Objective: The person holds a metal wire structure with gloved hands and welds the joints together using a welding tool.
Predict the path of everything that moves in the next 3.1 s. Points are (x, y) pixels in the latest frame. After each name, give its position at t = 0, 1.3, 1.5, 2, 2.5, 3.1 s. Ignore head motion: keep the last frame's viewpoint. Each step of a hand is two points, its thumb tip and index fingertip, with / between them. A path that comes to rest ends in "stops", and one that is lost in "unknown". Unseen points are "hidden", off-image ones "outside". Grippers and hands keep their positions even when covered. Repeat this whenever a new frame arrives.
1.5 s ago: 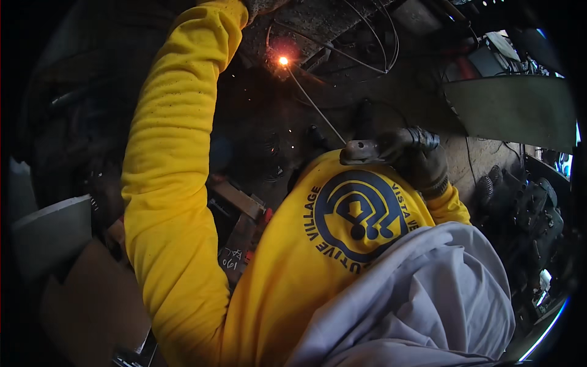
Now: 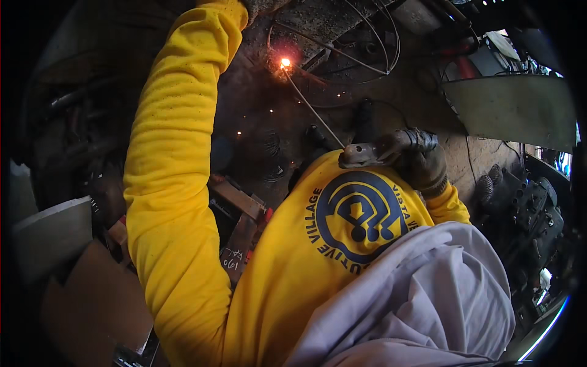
welding electrode holder with rod: (367, 154) (365, 160) (370, 157) (381, 160) (443, 152) (493, 136)
right hand: (399, 150)/(387, 145) (402, 152)/(387, 147) (398, 157)/(389, 147) (406, 167)/(395, 157) (456, 152)/(443, 145) (455, 141)/(475, 132)

